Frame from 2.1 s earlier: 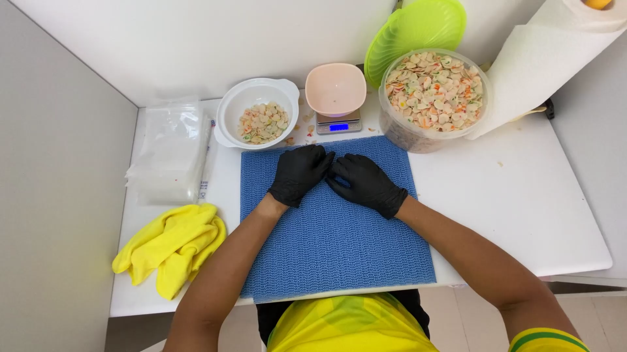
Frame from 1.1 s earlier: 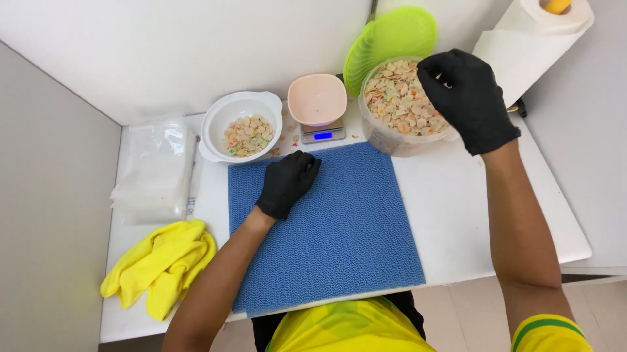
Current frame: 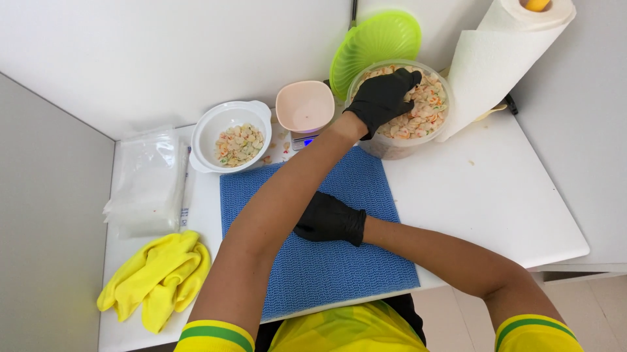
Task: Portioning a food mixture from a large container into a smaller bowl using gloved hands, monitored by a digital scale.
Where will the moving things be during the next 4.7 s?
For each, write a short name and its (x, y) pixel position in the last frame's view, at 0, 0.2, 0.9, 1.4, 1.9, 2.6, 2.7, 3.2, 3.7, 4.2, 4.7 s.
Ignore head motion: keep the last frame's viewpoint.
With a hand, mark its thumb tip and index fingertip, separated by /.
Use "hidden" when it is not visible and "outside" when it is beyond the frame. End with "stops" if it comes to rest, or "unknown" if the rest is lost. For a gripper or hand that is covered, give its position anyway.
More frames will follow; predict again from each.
handful of dried food flakes: (411, 86) (415, 82) (317, 91) (303, 115) (303, 115) (303, 115) (303, 115) (303, 115) hidden hidden hidden
handful of dried food flakes: hidden hidden hidden hidden hidden (414, 73) (417, 74) (355, 48) (319, 92) (312, 103) (306, 114)
left hand: (415, 103)/(418, 71) (417, 95)/(422, 63) (320, 101)/(319, 90) (333, 76)/(335, 44) (412, 140)/(417, 86) (419, 85)/(416, 70) (422, 86)/(420, 69) (361, 57)/(362, 44) (325, 99)/(323, 89) (399, 81)/(399, 66) (414, 130)/(427, 96)

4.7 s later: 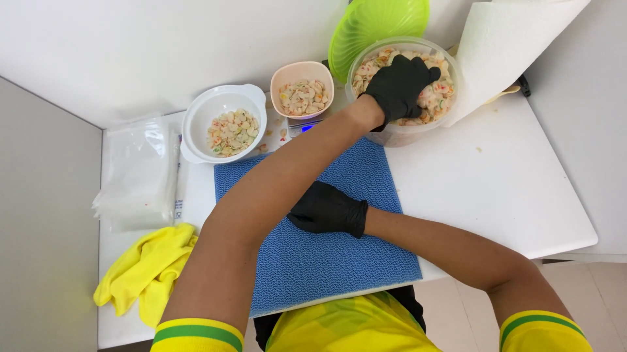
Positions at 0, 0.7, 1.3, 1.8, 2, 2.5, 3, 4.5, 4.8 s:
handful of dried food flakes: hidden (426, 56) (316, 66) (304, 93) (304, 93) hidden hidden hidden hidden
left hand: (419, 113)/(434, 75) (419, 68)/(428, 48) (316, 76)/(319, 63) (301, 44)/(310, 43) (303, 55)/(314, 50) (310, 78)/(310, 71) (296, 79)/(304, 77) (306, 78)/(311, 73) (364, 45)/(370, 36)
right hand: (287, 218)/(284, 212) (288, 222)/(296, 218) stops

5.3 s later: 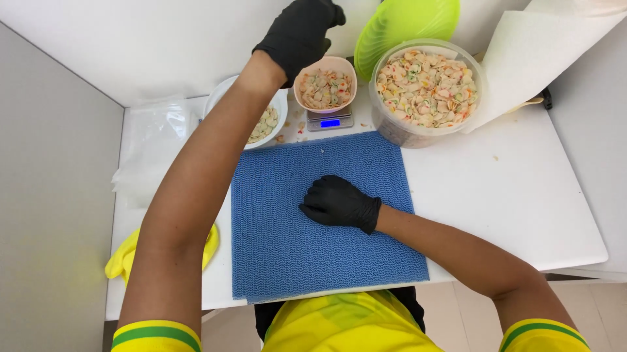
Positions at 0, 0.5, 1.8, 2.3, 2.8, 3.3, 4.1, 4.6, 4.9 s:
left hand: (322, 39)/(338, 18) (316, 92)/(328, 84) (332, 99)/(336, 82) (320, 67)/(326, 71) (323, 60)/(328, 64) (324, 63)/(330, 67) (331, 72)/(333, 59) (321, 73)/(331, 66) (345, 66)/(354, 60)

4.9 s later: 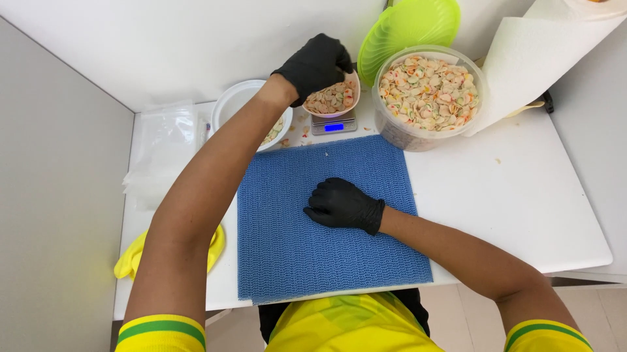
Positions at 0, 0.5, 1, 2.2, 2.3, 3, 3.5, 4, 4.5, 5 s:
small pink bowl: (331, 93) (331, 93) (331, 93) (325, 88) (326, 89) (317, 154) (316, 162) stops
clear plastic bag: hidden hidden hidden hidden hidden hidden hidden (163, 155) (164, 156) (147, 157)
left hand: (349, 73)/(357, 67) (426, 73)/(435, 68) (421, 85)/(449, 46) (320, 140)/(316, 126) (317, 138)/(315, 125) (275, 167)/(267, 191) (270, 166)/(265, 188) (190, 176)/(172, 175) (186, 175)/(174, 169) (134, 163)/(131, 144)
right hand: (303, 214)/(318, 214) (304, 214)/(316, 213) (305, 214)/(318, 214) (338, 119)/(334, 111) (339, 118)/(334, 111) (336, 183)/(334, 177) (328, 198)/(331, 189) (334, 201)/(333, 184) (337, 206)/(338, 197) (330, 214)/(326, 190)

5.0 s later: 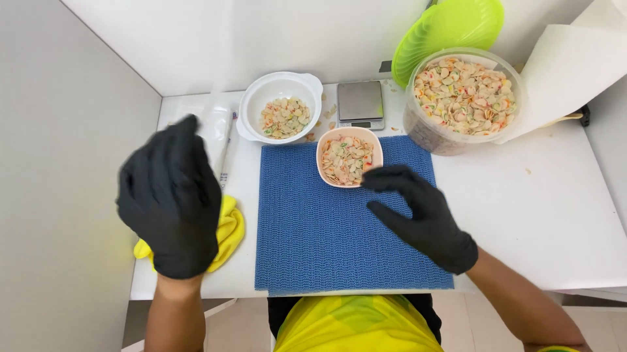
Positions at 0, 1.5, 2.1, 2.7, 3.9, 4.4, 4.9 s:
clear plastic bag: (203, 137) (315, 208) (297, 212) (293, 184) (315, 183) (310, 174) (315, 169)
left hand: (191, 142)/(190, 123) (338, 229)/(332, 143) (295, 218)/(327, 173) (325, 190)/(329, 133) (331, 215)/(327, 140) (327, 197)/(321, 136) (335, 191)/(323, 132)
right hand: (368, 208)/(366, 184) (355, 198)/(346, 197) (334, 210)/(332, 203) (355, 171)/(351, 155) (335, 176)/(331, 175) (349, 157)/(344, 146) (342, 164)/(343, 161)

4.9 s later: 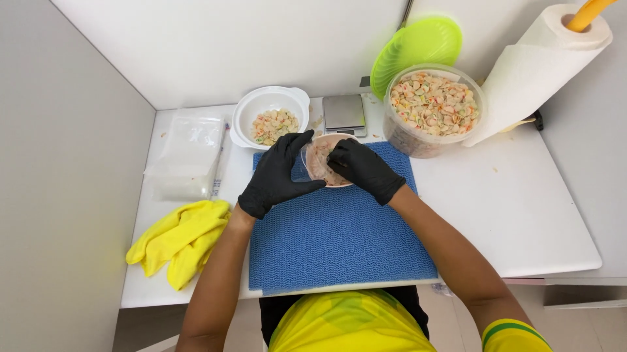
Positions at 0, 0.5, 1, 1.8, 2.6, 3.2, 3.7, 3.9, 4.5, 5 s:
right hand: (330, 165)/(331, 162) (337, 147)/(336, 138) (336, 159)/(338, 154) (335, 164)/(340, 160) (337, 154)/(342, 150) (339, 168)/(337, 164) (341, 168)/(339, 157) (340, 168)/(340, 163) (334, 168)/(336, 163) (330, 167)/(332, 161)

